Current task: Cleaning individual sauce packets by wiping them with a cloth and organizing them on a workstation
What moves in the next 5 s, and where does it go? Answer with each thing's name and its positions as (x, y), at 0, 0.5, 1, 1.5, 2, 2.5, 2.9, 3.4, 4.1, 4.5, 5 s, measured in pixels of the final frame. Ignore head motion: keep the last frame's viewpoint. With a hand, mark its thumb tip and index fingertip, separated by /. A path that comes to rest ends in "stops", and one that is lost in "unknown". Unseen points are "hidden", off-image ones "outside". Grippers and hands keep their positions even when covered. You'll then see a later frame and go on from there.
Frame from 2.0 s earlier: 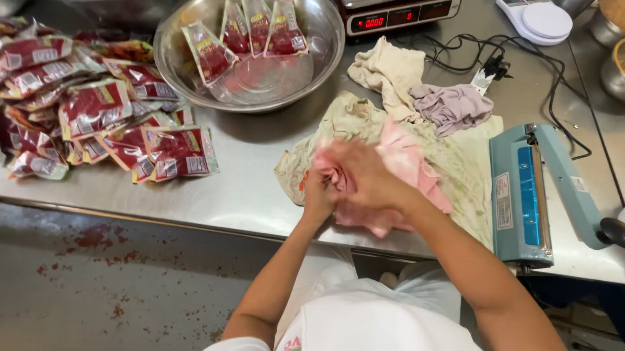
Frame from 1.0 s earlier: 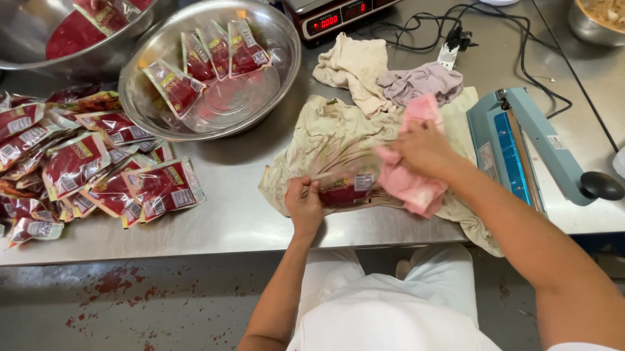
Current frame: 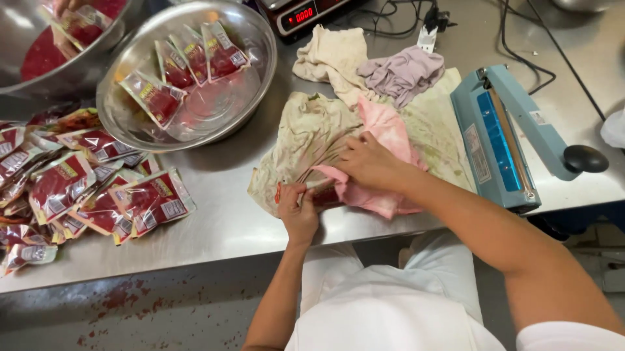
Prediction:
pink cloth: (381, 164) (404, 143) (396, 124) (382, 129) stops
red sauce packet: (326, 196) (336, 186) (332, 189) (389, 192) (493, 167) (474, 138) (470, 139) stops
left hand: (311, 187)/(309, 191) (310, 184)/(310, 185) (309, 185)/(307, 184) (351, 198)/(375, 180) (479, 166)/(469, 154) (461, 145)/(451, 131) stops
right hand: (347, 174)/(345, 170) (408, 111)/(409, 108) (335, 182)/(345, 159) (408, 186)/(424, 199) (535, 159)/(531, 173) (619, 94)/(596, 83) (530, 178)/(531, 153) (534, 175)/(537, 158) (557, 159)/(548, 138) (536, 177)/(534, 157) (535, 175)/(531, 159)

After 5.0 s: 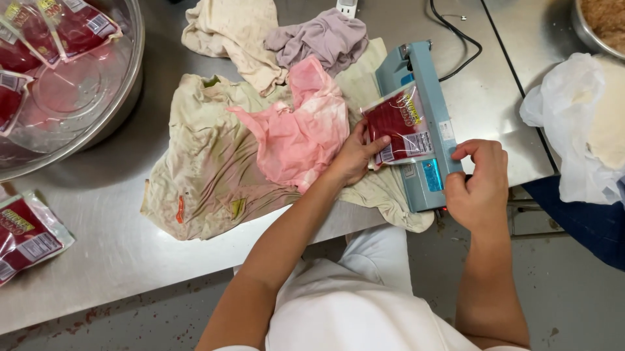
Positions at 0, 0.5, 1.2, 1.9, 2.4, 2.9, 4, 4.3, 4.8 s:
pink cloth: (299, 127) (299, 127) (299, 127) (223, 201) (249, 184) (247, 184) (294, 169) (327, 151) (325, 153)
red sauce packet: (397, 126) (401, 126) (276, 176) (209, 179) (211, 181) (214, 176) (228, 189) (215, 194) (224, 182)
left hand: (391, 138)/(377, 115) (391, 139)/(381, 116) (252, 191)/(253, 146) (206, 219)/(204, 220) (205, 221)/(206, 220) (206, 221)/(207, 221) (190, 212)/(193, 216) (232, 214)/(226, 202) (254, 199)/(254, 197)
right hand: (462, 178)/(458, 162) (467, 177)/(457, 160) (388, 171)/(376, 143) (187, 240)/(170, 240) (214, 224)/(200, 219) (220, 233)/(202, 227) (285, 215)/(271, 208) (297, 198)/(292, 183) (284, 191)/(290, 168)

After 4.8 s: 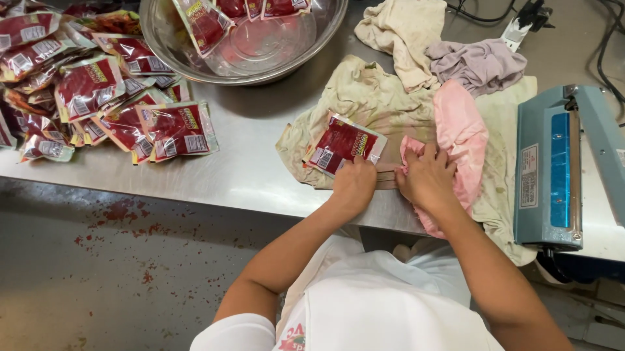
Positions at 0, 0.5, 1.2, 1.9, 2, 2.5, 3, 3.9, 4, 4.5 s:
pink cloth: (455, 151) (454, 153) (448, 152) (437, 162) (438, 158) (448, 148) (444, 148) (417, 141) (422, 141) (423, 140)
red sauce packet: (345, 148) (346, 146) (344, 147) (349, 147) (348, 149) (344, 151) (343, 149) (339, 154) (338, 151) (220, 115)
left hand: (363, 172)/(363, 171) (363, 174)/(358, 173) (359, 168)/(355, 173) (356, 188)/(356, 189) (356, 189)/(355, 191) (355, 187)/(354, 190) (355, 187)/(354, 189) (305, 162)/(302, 164) (302, 159)/(300, 161) (188, 96)/(197, 92)
right hand: (397, 173)/(409, 156) (404, 164)/(404, 138) (384, 160)/(377, 151) (379, 187)/(368, 187) (379, 181)/(370, 176) (396, 159)/(384, 148) (390, 156)/(377, 151) (348, 139)/(343, 126) (365, 145)/(360, 127) (375, 145)/(366, 131)

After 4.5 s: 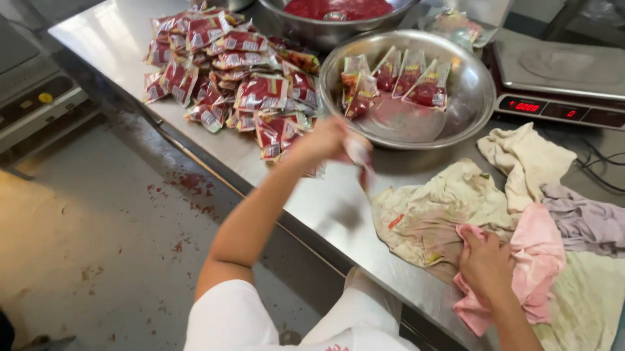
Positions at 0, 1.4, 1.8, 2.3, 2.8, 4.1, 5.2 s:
pink cloth: (522, 265) (582, 288) (588, 287) (588, 287) (588, 287) (519, 272) (539, 303)
red sauce packet: (361, 96) (447, 152) (475, 261) (487, 265) (479, 272) hidden (472, 277)
left hand: (343, 135)/(352, 135) (446, 128)/(457, 126) (490, 251)/(498, 251) (472, 243)/(475, 244) (455, 241)/(458, 246) (469, 250)/(472, 241) (467, 259)/(465, 259)
right hand: (466, 246)/(461, 229) (522, 234)/(531, 222) (492, 255)/(492, 252) (514, 284)/(509, 285) (518, 292)/(512, 301) (500, 265)/(498, 217) (518, 284)/(525, 278)

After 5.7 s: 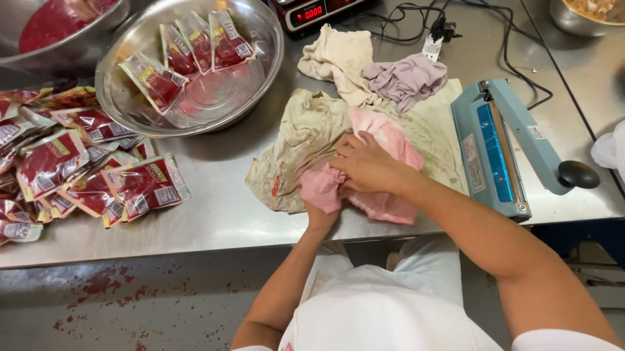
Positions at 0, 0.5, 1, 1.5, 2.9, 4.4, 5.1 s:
pink cloth: (371, 171) (391, 164) (366, 167) (398, 163) (396, 125) stops
red sauce packet: (353, 185) (354, 188) (353, 186) (353, 184) (393, 180) (471, 154) (471, 153)
blue heat sealer with lever arm: (496, 151) (496, 151) (496, 151) (496, 151) (496, 151) (502, 145) (500, 138)
left hand: (344, 182)/(339, 182) (334, 177)/(337, 178) (341, 179)/(339, 181) (332, 177)/(331, 177) (359, 185)/(384, 170) (462, 162)/(447, 145) (456, 143)/(460, 148)
right hand: (345, 187)/(337, 169) (374, 172)/(369, 164) (351, 197)/(336, 164) (386, 167)/(385, 164) (414, 173)/(421, 184) (526, 181)/(531, 159) (532, 185)/(527, 172)

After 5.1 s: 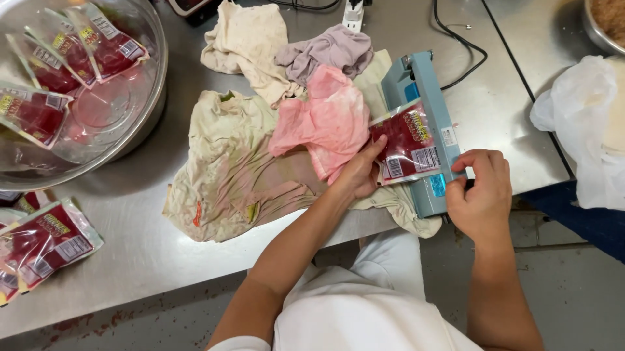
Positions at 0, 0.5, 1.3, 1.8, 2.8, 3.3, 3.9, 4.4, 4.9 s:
pink cloth: (324, 120) (324, 120) (324, 120) (324, 120) (324, 120) (324, 120) (325, 136) (274, 157) (285, 165)
red sauce packet: (405, 144) (406, 146) (403, 145) (404, 143) (379, 189) (253, 199) (249, 197) stops
left hand: (387, 137)/(395, 138) (387, 141)/(390, 138) (387, 140)/(392, 137) (389, 139)/(394, 136) (358, 189)/(360, 171) (238, 179)/(240, 165) (240, 193)/(220, 167) (227, 219)/(225, 222) (223, 223)/(224, 226)
right hand: (464, 184)/(458, 171) (465, 183)/(451, 174) (462, 184)/(454, 176) (465, 183)/(456, 174) (479, 156)/(472, 138) (340, 167)/(333, 151) (307, 119)/(298, 115) (225, 188)/(227, 177) (272, 218)/(263, 200)

